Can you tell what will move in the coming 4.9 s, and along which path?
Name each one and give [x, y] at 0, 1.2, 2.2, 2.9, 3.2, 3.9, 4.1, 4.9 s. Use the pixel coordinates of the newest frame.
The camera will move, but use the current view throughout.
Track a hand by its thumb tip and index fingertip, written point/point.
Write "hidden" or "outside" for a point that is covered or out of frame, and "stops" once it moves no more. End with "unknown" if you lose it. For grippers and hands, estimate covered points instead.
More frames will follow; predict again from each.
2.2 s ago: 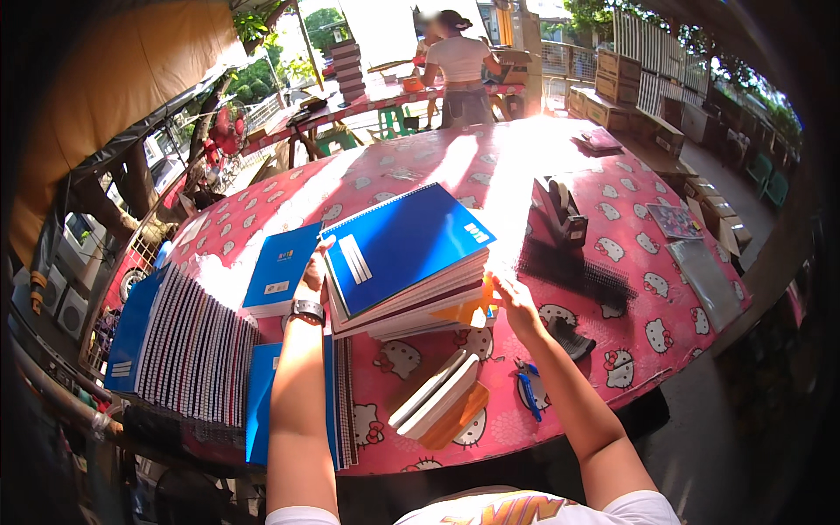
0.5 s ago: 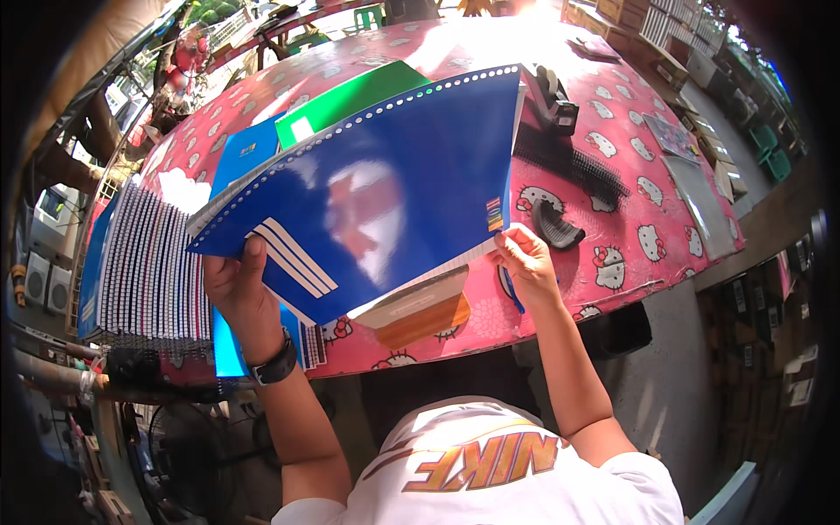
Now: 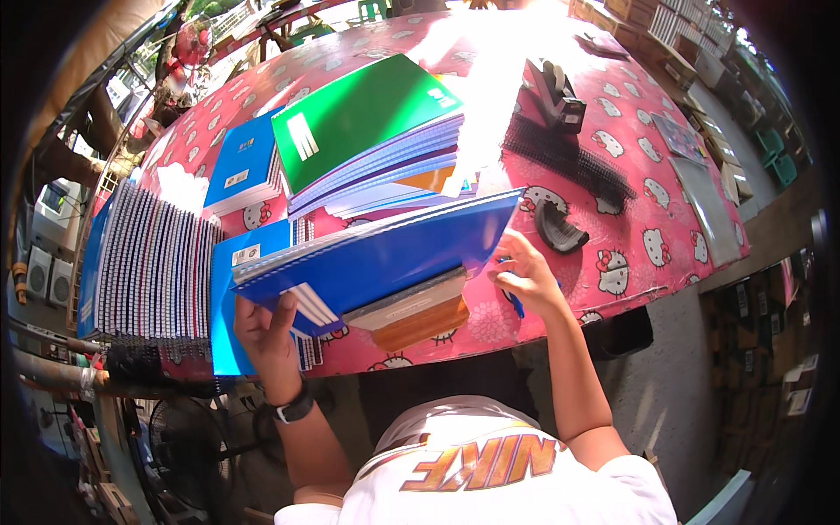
dark blue notebook: [381, 256] [396, 284] [373, 287] [360, 290] [356, 297] [353, 291] [343, 295] [345, 287]
black spiral coil: hidden hidden [566, 318] [563, 339] [552, 344] [546, 376] [537, 373] hidden
black rubber pad: [559, 228] [559, 228] [559, 228] [559, 228] [559, 228] [559, 228] [546, 231] [505, 282]
left hand: [293, 304]/[266, 273] [283, 221]/[285, 205] [509, 321]/[489, 291] [483, 331]/[493, 316] [479, 333]/[489, 318] [488, 345]/[492, 335] [490, 346]/[494, 333] [492, 350]/[486, 330]
right hand: [485, 274]/[485, 242] [547, 180]/[555, 174] [560, 329]/[547, 287] [539, 340]/[531, 330] [540, 339]/[525, 332] [573, 231]/[595, 215] [565, 224]/[578, 211] [544, 293]/[500, 262]

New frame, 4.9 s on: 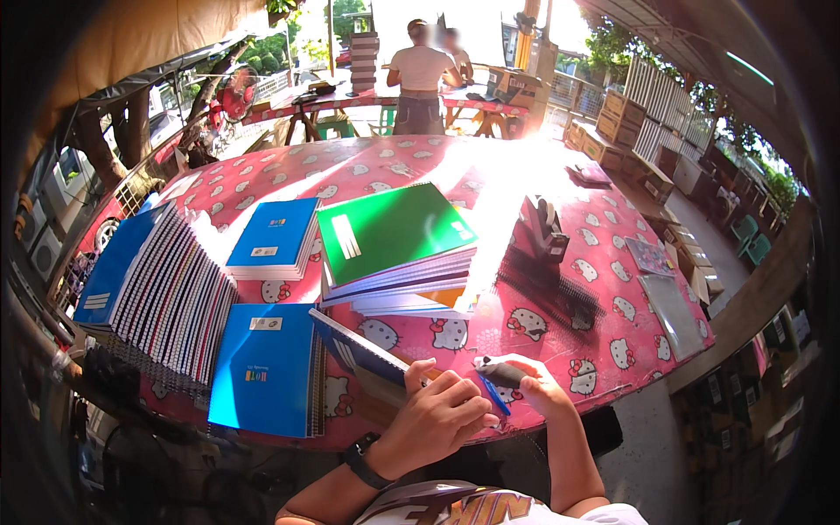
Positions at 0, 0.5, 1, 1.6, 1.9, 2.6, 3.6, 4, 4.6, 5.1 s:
dark blue notebook: [378, 367] [366, 365] [369, 367] [405, 382] [409, 384] [420, 386] [427, 383] [430, 379] [438, 383] [444, 389]
black spiral coil: hidden hidden hidden [482, 398] [475, 399] [444, 381] [450, 382] [447, 369] stops
black rubber pad: [505, 374] [514, 410] [489, 402] [459, 364] [450, 376] [416, 367] [384, 344] [395, 323] [365, 329] [537, 346]
wooden slotted book stand: [374, 398] [374, 398] [374, 398] [374, 398] [374, 398] [374, 398] [374, 398] [374, 398] [374, 398] [405, 413]
left hand: [491, 426]/[488, 410] [466, 412]/[451, 397] [454, 410]/[440, 375] [434, 387]/[415, 345] [437, 389]/[415, 342] [363, 352]/[329, 310] [354, 337]/[343, 309] [353, 337]/[340, 308] [373, 346]/[357, 316] [392, 394]/[362, 360]
right hand: [532, 384]/[495, 365] [561, 412]/[505, 398] [520, 405]/[485, 380] [502, 363]/[468, 357] [494, 364]/[457, 350] [462, 358]/[432, 347] [438, 317]/[404, 321] [413, 309]/[392, 320] [395, 325]/[391, 317] [532, 359]/[550, 337]

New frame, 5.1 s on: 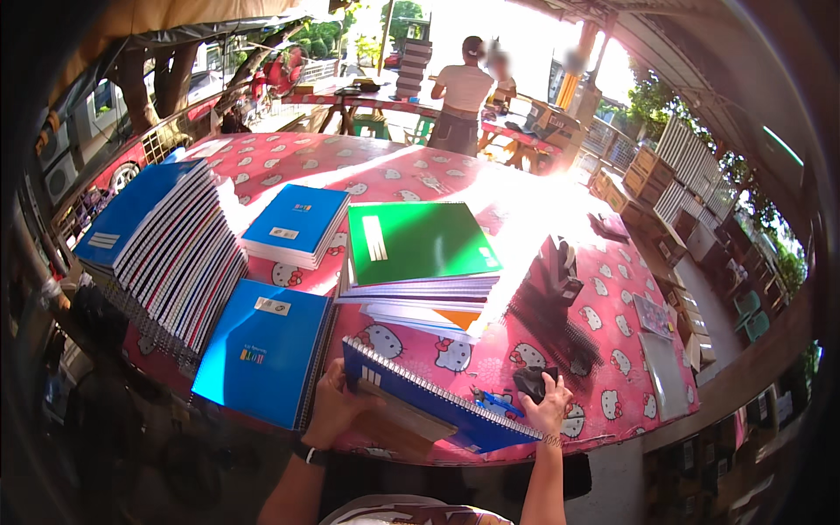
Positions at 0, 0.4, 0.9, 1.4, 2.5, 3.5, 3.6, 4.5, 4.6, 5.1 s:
dark blue notebook: [440, 407] [435, 353] [430, 352] [425, 355] [435, 358] [144, 142] [135, 153] [145, 211] [144, 213] [137, 201]
black spiral coil: [444, 392] [440, 334] [429, 334] [422, 339] [428, 344] [262, 60] [246, 86] [180, 223] [181, 224] [151, 213]
blue-handled cutting pliers: [496, 402] [493, 401] [496, 408] [441, 421] [409, 431] [507, 418] stops
wooden slotted book stand: [404, 424] [429, 401] [409, 405] stops
left hand: [388, 402]/[364, 363] [384, 399]/[360, 385] [371, 380]/[360, 362] [378, 382]/[368, 372] [384, 389]/[375, 372] unknown
right hand: [524, 394]/[546, 375] [477, 420]/[500, 393] [505, 426]/[491, 411] [470, 436]/[440, 413] [425, 435]/[402, 414] [202, 85]/[226, 30] [164, 78]/[183, 54] [215, 155]/[217, 154] [214, 155]/[215, 152] [356, 261]/[351, 242]

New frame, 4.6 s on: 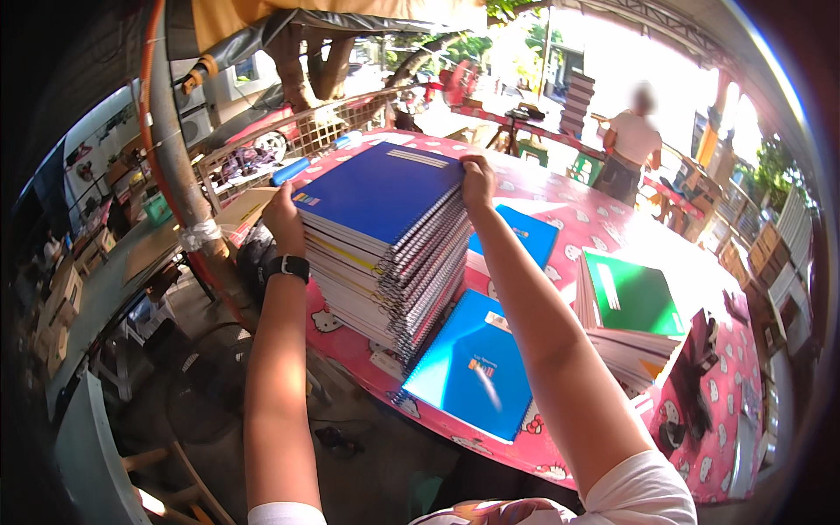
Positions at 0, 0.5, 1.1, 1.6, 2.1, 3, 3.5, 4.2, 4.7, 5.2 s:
dark blue notebook: [381, 190] [402, 181] stops
green notebook: [633, 295] [633, 295] [582, 353] [600, 354] [601, 357] [584, 400] [588, 390] [600, 394] stops
black spiral coil: [430, 217] [454, 205] [454, 205] hidden hidden hidden hidden hidden hidden hidden
black spiral coil: hidden hidden hidden hidden hidden hidden [712, 391] [689, 441] [688, 454] [684, 459]
left hand: [288, 182]/[300, 183] [287, 338]/[286, 321] [573, 382]/[568, 356] [605, 411]/[607, 362] [623, 414]/[625, 375] [592, 348]/[584, 322] [664, 447]/[676, 417] [670, 439]/[684, 429] [663, 446]/[674, 442] [657, 449]/[668, 450]
right hand: [466, 158]/[462, 155] [604, 304]/[603, 286] [618, 433]/[626, 408] [656, 393]/[664, 374] [652, 392]/[653, 377] [682, 399]/[685, 398] [709, 404]/[713, 395] [684, 455]/[690, 433] [686, 454]/[686, 443] [684, 457]/[683, 449]

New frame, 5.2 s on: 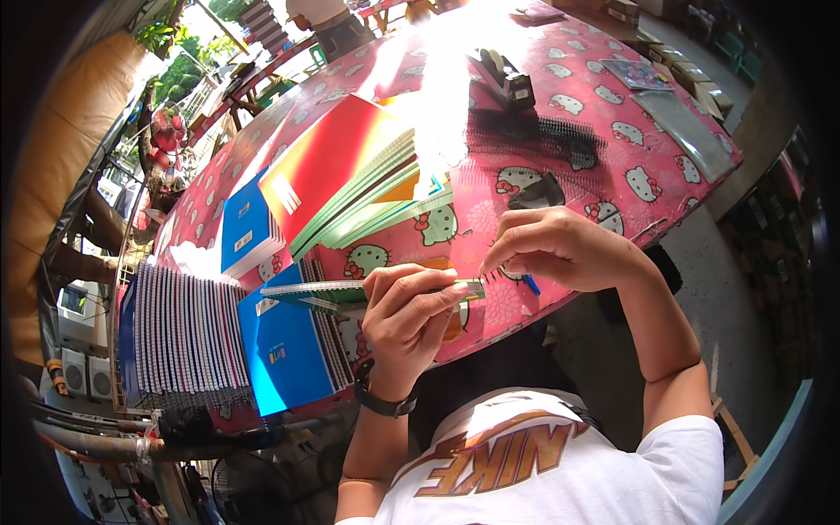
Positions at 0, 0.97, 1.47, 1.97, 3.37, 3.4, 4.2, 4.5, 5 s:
green notebook: [354, 294] [342, 298] [347, 296] [346, 292] [351, 296] [349, 299] [368, 292] [381, 288] [374, 292]
black spiral coil: [512, 272] [548, 285] [543, 282] [556, 276] [532, 269] [528, 267] [494, 271] [483, 258] [462, 267]
black rubber pad: [538, 194] [538, 194] [531, 197] [609, 336] [483, 230] [507, 235] [440, 256] [414, 240] [395, 237]
left hand: [456, 293]/[461, 289] [479, 290]/[474, 282] [486, 280]/[480, 268] [496, 278]/[481, 270] [459, 285]/[431, 277] [460, 284]/[431, 277] [433, 285]/[399, 277] [413, 284]/[379, 278] [410, 280]/[351, 253]
right hand: [511, 269]/[489, 267] [524, 224]/[522, 195] [526, 210]/[542, 180] [681, 328]/[600, 352] [524, 208]/[475, 233] [526, 218]/[476, 241] [473, 236]/[446, 243] [432, 233]/[429, 233] [411, 237]/[410, 221]

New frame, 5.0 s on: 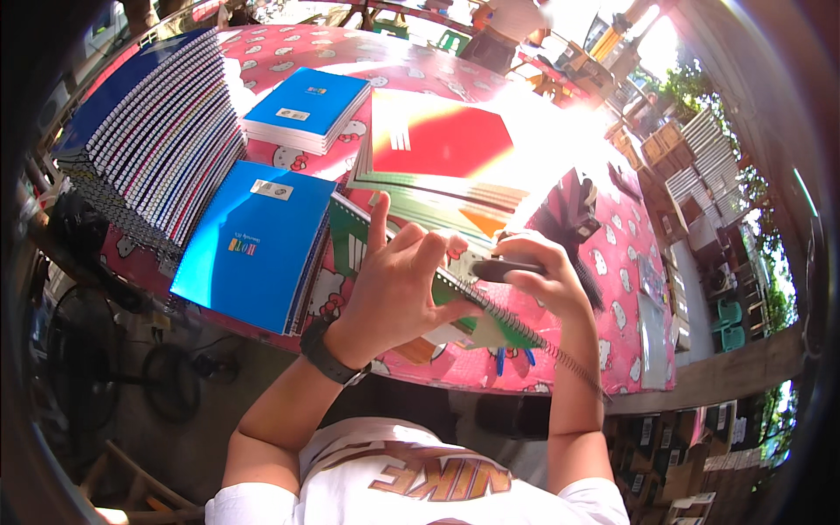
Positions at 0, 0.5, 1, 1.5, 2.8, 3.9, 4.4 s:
green notebook: [444, 291] [447, 290] [433, 280] [435, 284] [438, 286] [471, 267] [461, 260]
black spiral coil: [525, 331] [511, 310] [488, 302] [466, 278] [461, 286] [485, 251] [476, 239]
black rubber pad: [505, 270] [493, 253] [477, 268] [461, 239] [395, 223] [559, 319] [559, 319]
blue-handled cutting pliers: [512, 356] [512, 356] [512, 356] [512, 356] [512, 356] [508, 335] [452, 346]
left hand: [480, 307]/[460, 247] [440, 270]/[392, 185] [383, 232]/[363, 194] [393, 243]/[372, 210] [369, 226]/[369, 195] [414, 284]/[396, 267] [398, 276]/[388, 261]
right hand: [526, 286]/[499, 262] [510, 264]/[480, 249] [531, 281]/[465, 260] [496, 254]/[461, 236] [470, 194]/[413, 200] [491, 348]/[524, 324] [437, 367]/[451, 320]

